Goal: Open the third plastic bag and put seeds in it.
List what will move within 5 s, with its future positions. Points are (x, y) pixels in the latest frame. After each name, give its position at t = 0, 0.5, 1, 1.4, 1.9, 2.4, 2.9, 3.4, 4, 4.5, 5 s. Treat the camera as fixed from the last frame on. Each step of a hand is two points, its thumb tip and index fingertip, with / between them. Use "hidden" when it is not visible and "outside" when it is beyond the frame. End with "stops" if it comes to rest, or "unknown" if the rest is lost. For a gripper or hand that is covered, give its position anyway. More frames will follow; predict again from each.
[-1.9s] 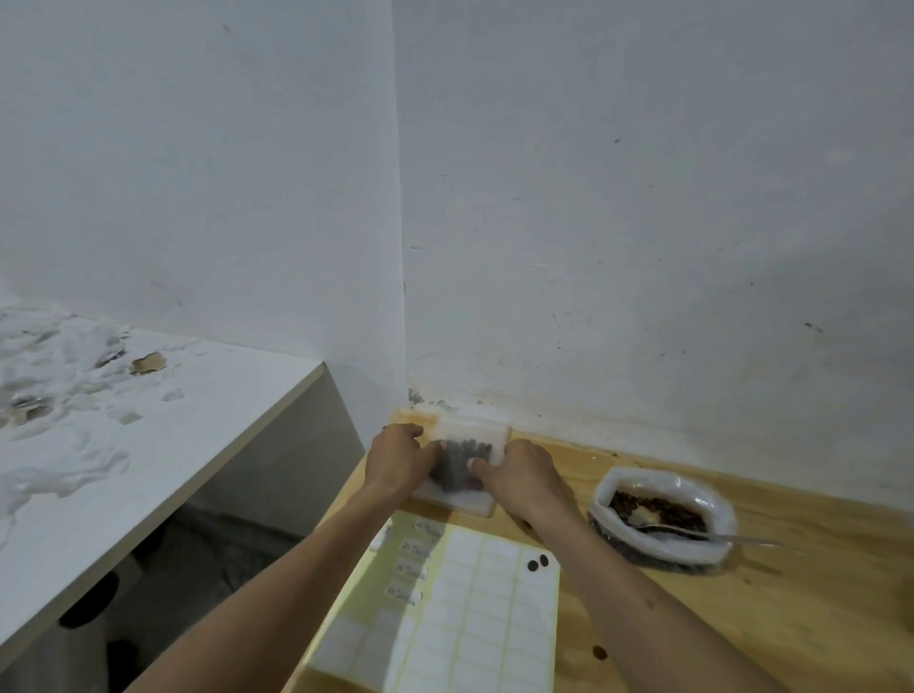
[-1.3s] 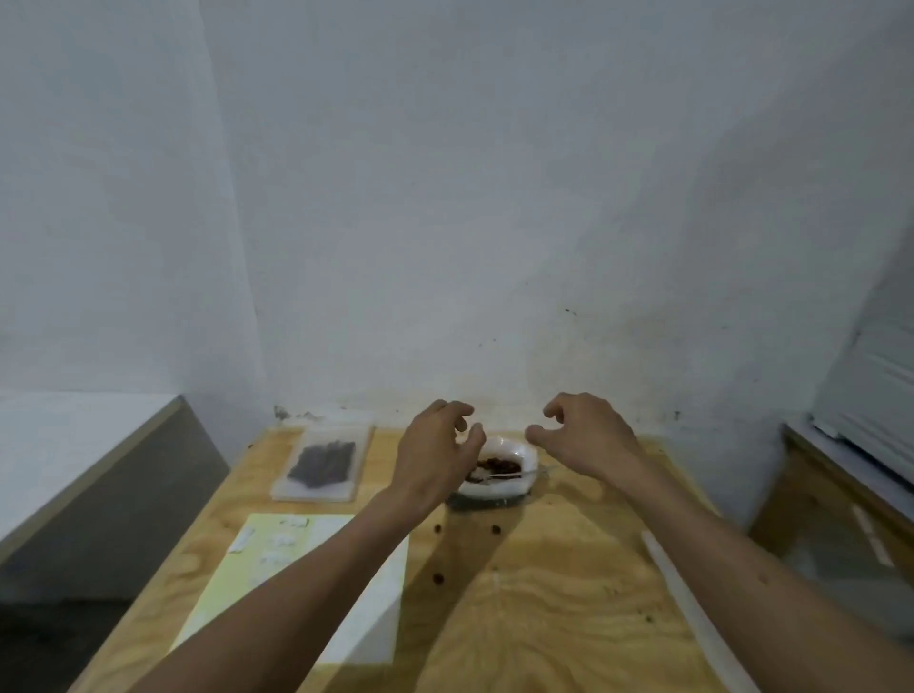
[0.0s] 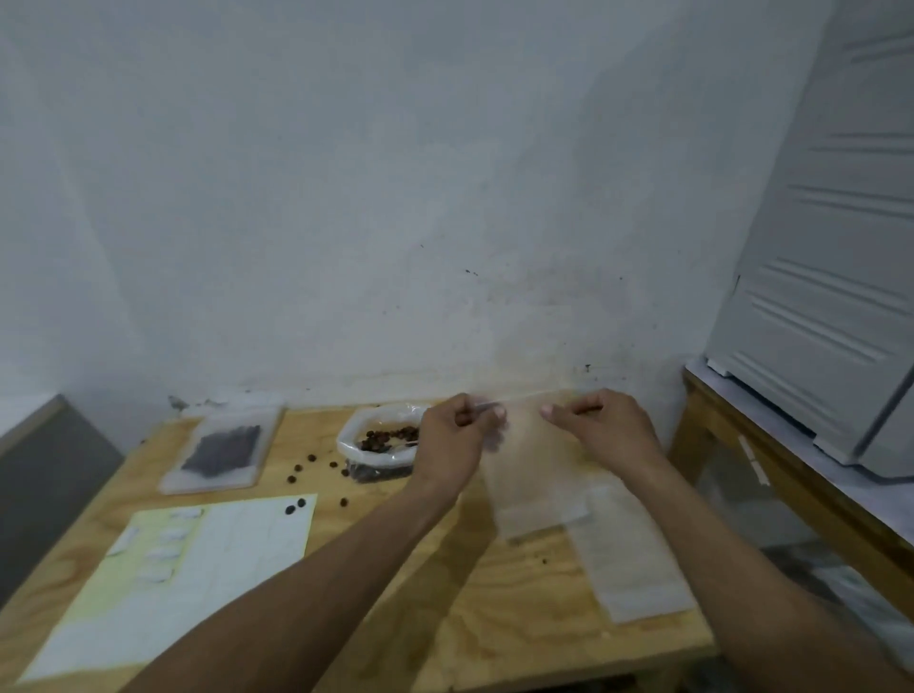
translucent plastic zip pouch: (531, 464) (454, 420) (424, 430) (359, 428) (336, 413) (331, 422) (265, 452) (300, 467) (328, 438) (299, 449) (299, 454)
metal spoon: (417, 439) (417, 439) (417, 439) (417, 439) (417, 439) (417, 439) (417, 439) (419, 415) (442, 437) (436, 401) (395, 371)
left hand: (499, 414)/(497, 420) (449, 371)/(439, 369) (377, 371)/(368, 408) (326, 355)/(322, 391) (365, 445)/(354, 368) (380, 452)/(358, 387) (345, 422)/(312, 391) (373, 432)/(351, 430) (397, 406)/(381, 416) (359, 428)/(334, 405) (363, 441)/(338, 427)
right hand: (541, 403)/(559, 420) (454, 342)/(452, 359) (381, 346)/(398, 384) (368, 377)/(376, 386) (410, 397)/(406, 399) (360, 410)/(361, 406) (426, 406)/(455, 428) (434, 384)/(445, 401) (477, 412)/(478, 442) (480, 378)/(477, 408) (419, 329)/(429, 350)

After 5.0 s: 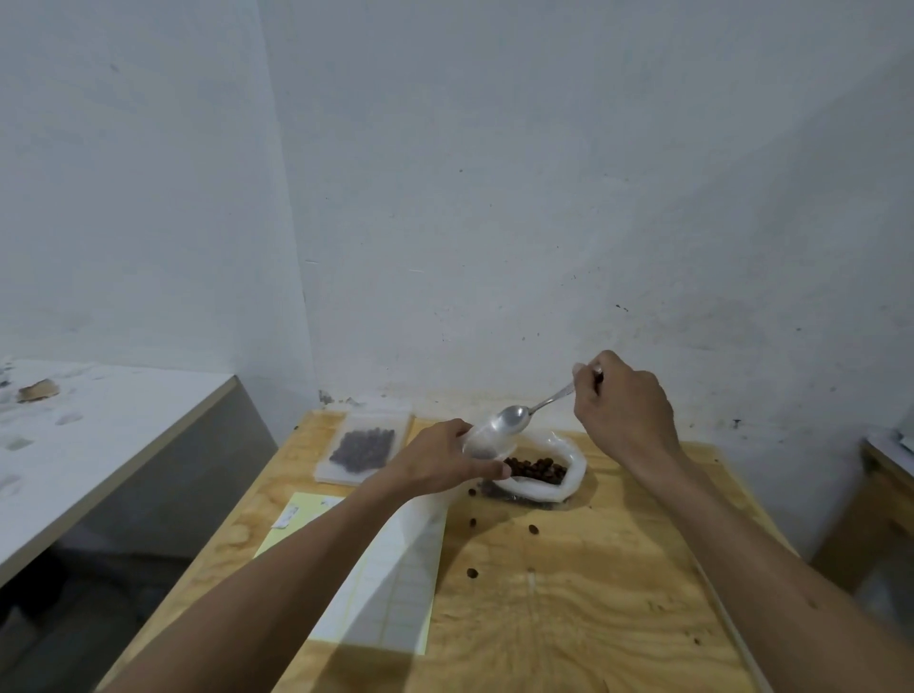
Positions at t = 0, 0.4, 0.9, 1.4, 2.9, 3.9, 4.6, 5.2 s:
translucent plastic zip pouch: (457, 472) (466, 473) (469, 478) (458, 471) (454, 475) (453, 442) (490, 426) (484, 479)
metal spoon: (544, 402) (579, 458) (578, 470) (565, 421) (578, 451) (556, 443) (557, 459) (558, 474)
left hand: (509, 468)/(480, 448) (528, 456)/(508, 443) (528, 462)/(497, 454) (502, 467)/(471, 444) (514, 455)/(487, 451) (478, 386)/(474, 403) (449, 373)/(451, 391) (475, 405)/(479, 417)
right hand: (583, 365)/(588, 386) (614, 421)/(626, 436) (625, 465)/(617, 494) (611, 396)/(611, 429) (625, 436)/(623, 462) (602, 409)/(606, 435) (491, 440)/(509, 450) (490, 411)/(494, 417)

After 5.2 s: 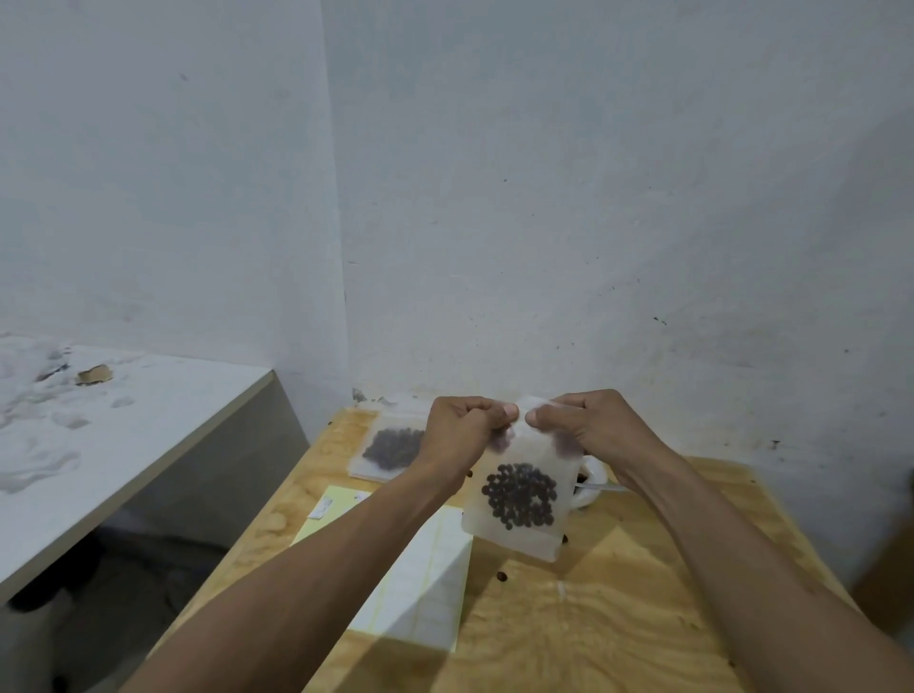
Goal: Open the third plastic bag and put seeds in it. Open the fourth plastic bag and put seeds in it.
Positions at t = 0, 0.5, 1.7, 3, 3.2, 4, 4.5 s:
translucent plastic zip pouch: (521, 481) (497, 459) (399, 445) stops
translucent plastic zip pouch: (829, 611) (829, 611) (829, 611) (829, 611) (829, 611) (845, 619) (696, 445)
left hand: (512, 409)/(515, 421) (488, 385)/(487, 397) (376, 436)/(372, 441) (604, 455)/(587, 434) (725, 526)/(692, 487) (776, 540)/(729, 510) (658, 401)/(657, 415)
right hand: (527, 416)/(531, 422) (536, 395)/(544, 412) (406, 450)/(425, 453) (659, 460)/(684, 436) (767, 550)/(804, 539) (845, 554)/(836, 567) (734, 363)/(711, 415)

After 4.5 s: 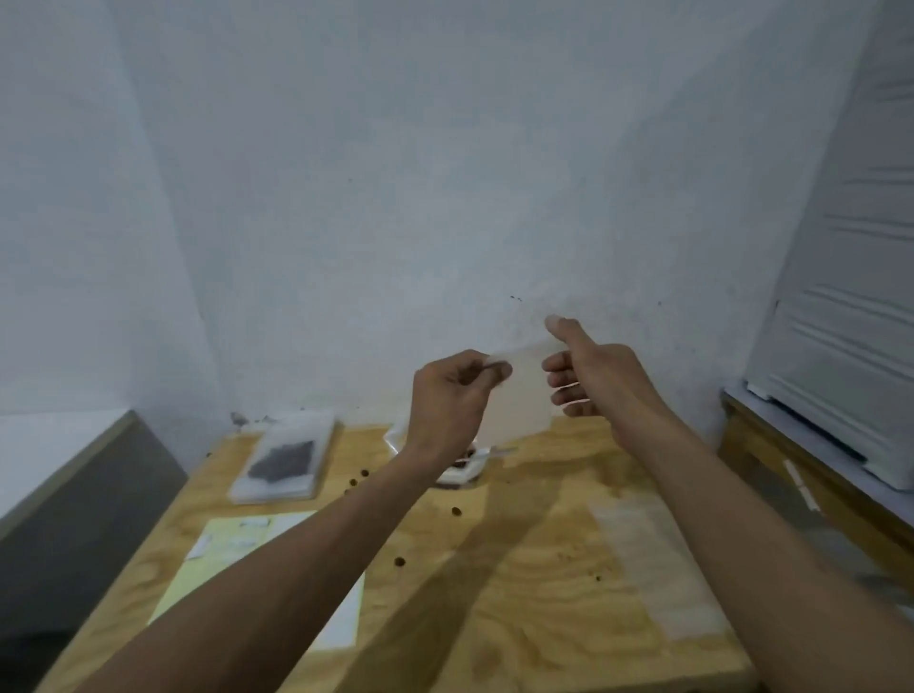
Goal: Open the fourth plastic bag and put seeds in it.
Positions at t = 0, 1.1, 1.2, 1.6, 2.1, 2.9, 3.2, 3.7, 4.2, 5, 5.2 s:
translucent plastic zip pouch: (514, 396) (438, 440) (433, 426) (417, 424) (405, 434) (377, 480) (385, 479) (394, 461) (357, 480) (365, 481) (379, 478)
metal spoon: (483, 456) (483, 456) (483, 456) (483, 456) (483, 456) (455, 431) (473, 428) (487, 449) (472, 415) (461, 415) (464, 436)
left hand: (501, 366)/(503, 380) (389, 378)/(377, 405) (413, 369)/(411, 389) (440, 435)/(427, 376) (435, 447)/(418, 385) (429, 426)/(397, 429) (428, 421)/(390, 436) (441, 414)/(427, 428) (408, 440)/(371, 416) (417, 437)/(396, 447) (424, 430)/(410, 442)
right hand: (551, 323)/(544, 370) (434, 395)/(446, 402) (435, 394)/(444, 396) (455, 410)/(466, 409) (418, 412)/(411, 407) (478, 428)/(494, 439) (492, 384)/(506, 408) (525, 437)/(519, 464) (508, 408)/(497, 426) (485, 377)/(490, 404) (494, 402)/(500, 430)

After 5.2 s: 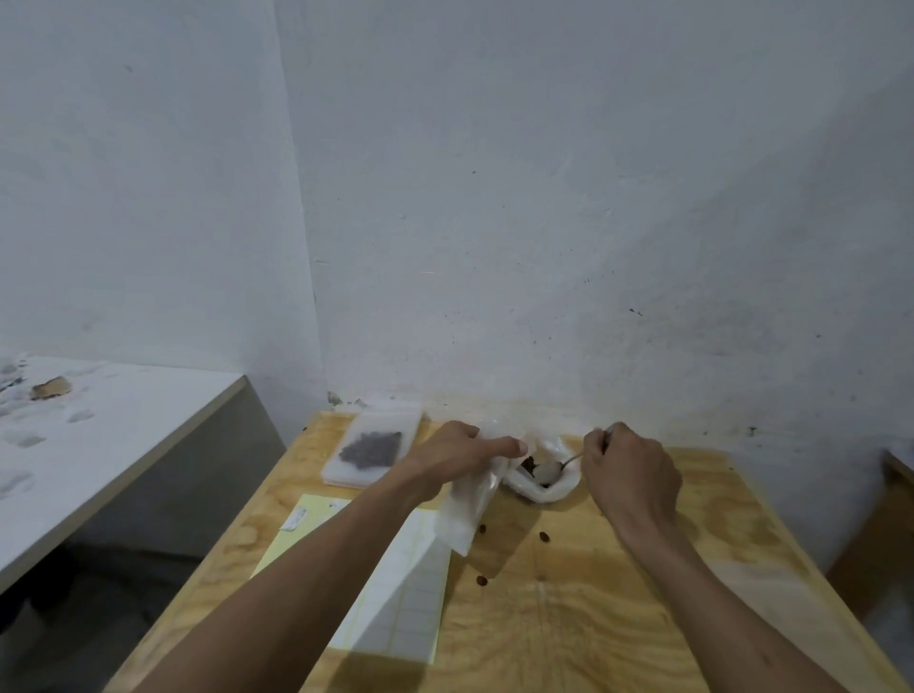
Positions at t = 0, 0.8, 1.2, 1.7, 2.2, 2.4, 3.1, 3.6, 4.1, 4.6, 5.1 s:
translucent plastic zip pouch: (470, 489) (451, 483) (462, 482) (478, 487) (477, 485) (463, 490) (446, 486) (441, 490) (429, 479) (447, 444) (450, 451)
metal spoon: (568, 462) (580, 442) (553, 415) (581, 457) (584, 480) (579, 470) (585, 434) (566, 431) (538, 398) (554, 458) (546, 467)
left hand: (526, 449)/(506, 457) (502, 463)/(474, 460) (511, 471)/(476, 465) (537, 452)/(514, 456) (537, 445)/(518, 456) (520, 447)/(492, 460) (501, 458)/(481, 451) (496, 465)/(475, 460) (478, 435)/(458, 445) (473, 396)/(462, 405) (454, 396)/(475, 414)
right hand: (605, 428)/(608, 461) (624, 443)/(610, 458) (592, 389)/(585, 425) (608, 422)/(615, 452) (630, 474)/(618, 504) (632, 465)/(621, 492) (632, 427)/(624, 454) (615, 419)/(602, 443) (588, 382)/(572, 408) (592, 439)/(585, 479) (561, 466)/(566, 524)

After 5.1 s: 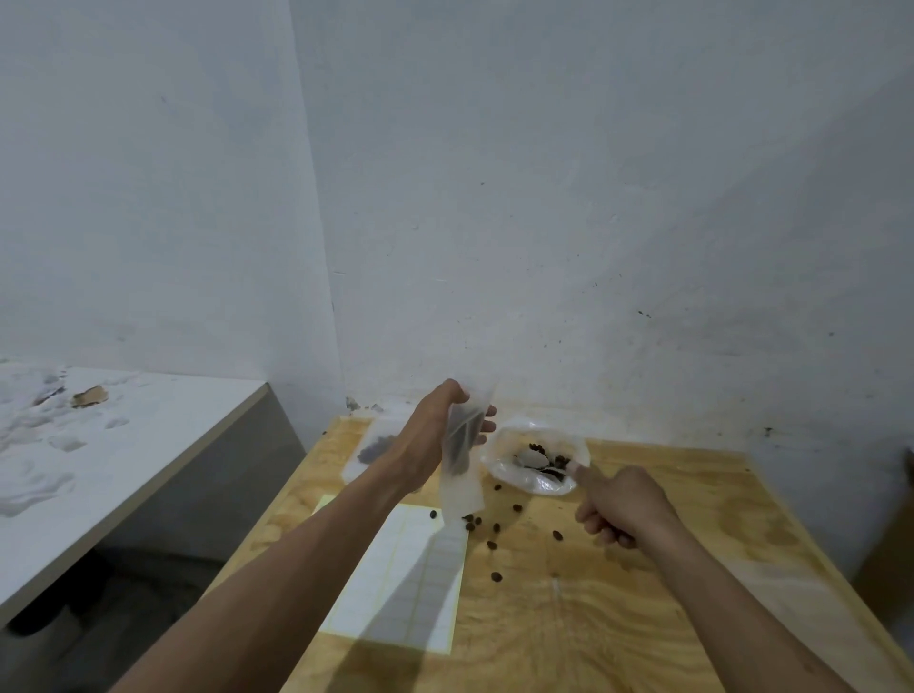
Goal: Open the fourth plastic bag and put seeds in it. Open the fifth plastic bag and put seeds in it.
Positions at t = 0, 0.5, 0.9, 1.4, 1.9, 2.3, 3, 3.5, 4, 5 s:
translucent plastic zip pouch: (464, 450) (500, 437) (511, 460) (511, 481) (499, 454) (477, 434) (399, 445) (400, 448) (376, 442) (376, 442)
translucent plastic zip pouch: (800, 614) (800, 614) (800, 614) (800, 614) (800, 614) (800, 614) hidden hidden hidden outside
metal spoon: (560, 469) (564, 500) stops
left hand: (467, 397)/(487, 415) (473, 376)/(490, 397) (484, 397)/(488, 400) (493, 410)/(497, 417) (476, 383)/(478, 386) (461, 432)/(453, 429) (368, 435)/(357, 441) (366, 438)/(351, 433) (449, 409)/(436, 393) (740, 605)/(708, 537)
right hand: (572, 465)/(578, 521) (511, 438)/(516, 446) (525, 411)/(534, 403) (505, 412)/(508, 421) (523, 387)/(548, 413) (504, 415)/(511, 403) (392, 438)/(410, 448) (395, 440)/(414, 452) (515, 395)/(541, 384) (824, 621)/(836, 588)

